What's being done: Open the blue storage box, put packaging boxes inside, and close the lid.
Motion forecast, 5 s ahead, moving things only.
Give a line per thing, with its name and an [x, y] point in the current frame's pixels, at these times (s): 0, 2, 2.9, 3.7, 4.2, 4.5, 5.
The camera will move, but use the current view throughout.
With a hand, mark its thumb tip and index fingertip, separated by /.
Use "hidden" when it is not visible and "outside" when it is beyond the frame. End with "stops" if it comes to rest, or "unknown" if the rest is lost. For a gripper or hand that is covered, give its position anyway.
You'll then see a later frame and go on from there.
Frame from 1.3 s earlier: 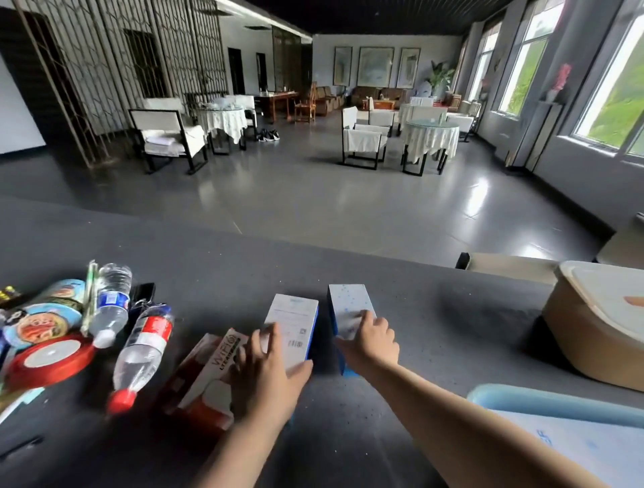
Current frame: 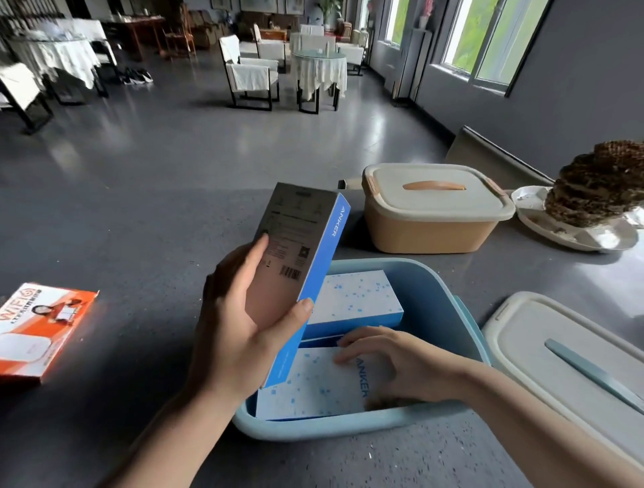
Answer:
white and blue Anker box: [292, 277] hidden hidden [336, 360] stops
orange and white WiFi box: [35, 330] [23, 322] [70, 319] [441, 244] [426, 319] [426, 329] [429, 334]
orange and white WiFi box: outside outside [36, 324] [339, 188] [381, 240] [396, 249] [430, 270]
left hand: [306, 299]/[265, 233] [5, 323]/[2, 301] [4, 309]/[9, 312] [335, 213]/[319, 167] [380, 259]/[368, 217] [396, 273]/[386, 226] [431, 293]/[426, 247]
right hand: [362, 402]/[331, 358] [145, 299]/[124, 269] [13, 316]/[70, 294] [467, 255]/[481, 205] [439, 323]/[430, 298] [438, 335]/[429, 321] [445, 287]/[450, 259]

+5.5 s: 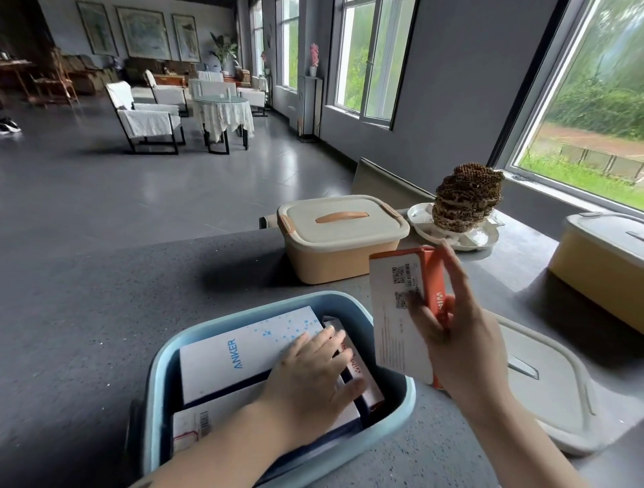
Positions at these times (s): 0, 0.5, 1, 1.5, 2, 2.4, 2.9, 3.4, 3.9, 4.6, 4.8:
orange and white WiFi box: [411, 314] [357, 335] [356, 349] [366, 336] [366, 336] [366, 336] hidden hidden hidden hidden hidden
white lid with blue handle: [518, 374] [518, 374] [518, 374] [518, 374] [498, 360] [494, 334] [326, 352] [293, 385] [282, 386] [293, 381] [294, 378]
left hand: [366, 377]/[356, 340] [357, 378]/[348, 329] [347, 369]/[318, 308] [350, 363]/[333, 315] [439, 355]/[429, 320] [438, 313]/[424, 279] [266, 407]/[226, 361] [269, 420]/[225, 376] [349, 384]/[333, 321] [221, 421]/[190, 366] [186, 438]/[127, 405]
right hand: [409, 297]/[447, 241] [355, 330]/[354, 296] [354, 341]/[346, 325] [372, 344]/[359, 329] [477, 350]/[482, 337] [479, 316]/[483, 316] [290, 343]/[300, 331] [281, 375]/[277, 353] [359, 346]/[371, 327] [245, 384]/[227, 348] [219, 393]/[209, 344]

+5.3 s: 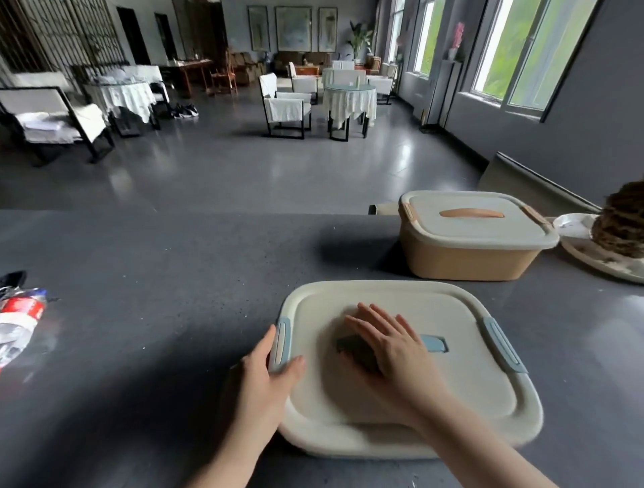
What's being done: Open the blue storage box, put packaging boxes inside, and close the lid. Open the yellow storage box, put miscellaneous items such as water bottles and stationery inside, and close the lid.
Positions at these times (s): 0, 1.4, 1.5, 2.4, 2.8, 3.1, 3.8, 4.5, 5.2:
white lid with blue handle: [404, 357] [334, 232] stops
blue storage box: [402, 452] [328, 280] [338, 274] stops
white lid with yellow handle: outside outside outside outside outside outside outside [309, 459] [171, 362]
left hand: [304, 359]/[281, 321] [310, 238]/[299, 223] [308, 238]/[300, 224] outside outside outside outside outside outside
right hand: [341, 353]/[339, 314] [356, 242]/[361, 231] [368, 253]/[368, 237] outside outside outside outside outside/[504, 429] [263, 353]/[263, 320]

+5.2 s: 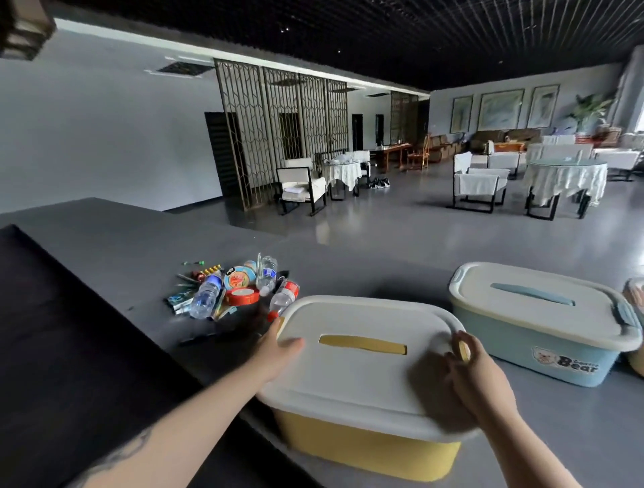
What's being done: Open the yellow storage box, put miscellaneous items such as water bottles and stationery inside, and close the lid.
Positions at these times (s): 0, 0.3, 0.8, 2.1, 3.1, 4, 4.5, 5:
yellow storage box: [364, 423] [346, 377] [324, 352] [324, 352] [324, 352] [324, 352] [340, 325] [336, 312]
white lid with yellow handle: [364, 354] [355, 327] [359, 328] [371, 327] [636, 417] outside stops
left hand: [303, 340]/[288, 318] [301, 299]/[292, 281] [348, 294]/[357, 280] [282, 274]/[286, 283] [493, 331]/[500, 298] [515, 357]/[518, 324] [288, 290]/[276, 272] [290, 283]/[274, 268]
right hand: [449, 362]/[453, 339] [426, 328]/[435, 313] [426, 313]/[437, 324] [342, 305]/[343, 298] [573, 361]/[581, 360] [558, 415]/[590, 411] [389, 303]/[429, 292] unknown

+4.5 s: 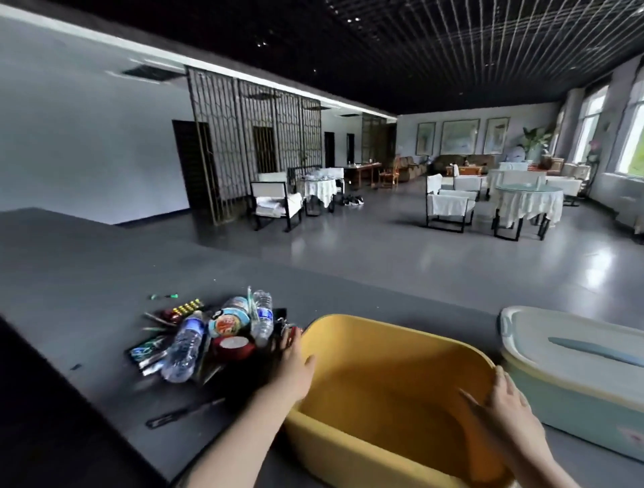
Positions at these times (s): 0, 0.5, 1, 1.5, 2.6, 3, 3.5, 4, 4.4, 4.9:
yellow storage box: [397, 413] [380, 387] [344, 357] stops
clear water bottle with blue label: [185, 346] [185, 346] [189, 338] [194, 336] [305, 267] [352, 346] [357, 368] [359, 374] [358, 373] [357, 366]
light blue printed cup: [229, 318] [229, 318] [229, 318] [233, 307] [410, 289] [432, 350] [423, 412] [422, 415] [408, 433] [407, 423]
left hand: [313, 351]/[294, 325] [314, 341]/[290, 317] [211, 313]/[200, 303] [212, 318]/[192, 334] [329, 278]/[331, 254] [363, 360]/[387, 328] [359, 374]/[389, 357] [352, 365]/[387, 356] [372, 375]/[390, 357] [369, 357]/[381, 344]

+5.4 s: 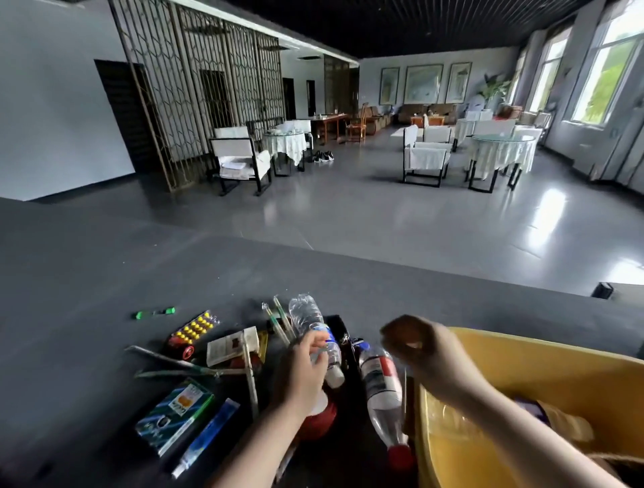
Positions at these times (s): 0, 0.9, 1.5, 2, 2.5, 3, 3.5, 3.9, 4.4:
clear water bottle with blue label: [316, 337] [303, 336] [271, 303] [267, 299] [344, 265] [538, 437] [561, 370] [506, 394] [513, 386]
water bottle with red cap and label: [383, 400] [343, 398] [344, 438] [325, 430] [610, 352] outside outside outside outside
left hand: [324, 351]/[330, 340] [302, 348]/[329, 333] [277, 300]/[274, 281] [268, 292]/[264, 277] [305, 239]/[325, 229] [626, 468]/[588, 406] [633, 404]/[596, 335] [569, 429]/[543, 365] [572, 410]/[561, 370]
right hand: [381, 344]/[380, 335] [353, 368]/[369, 348] outside/[321, 405] [300, 451]/[328, 401] [598, 311]/[615, 299] outside outside outside [626, 395]/outside

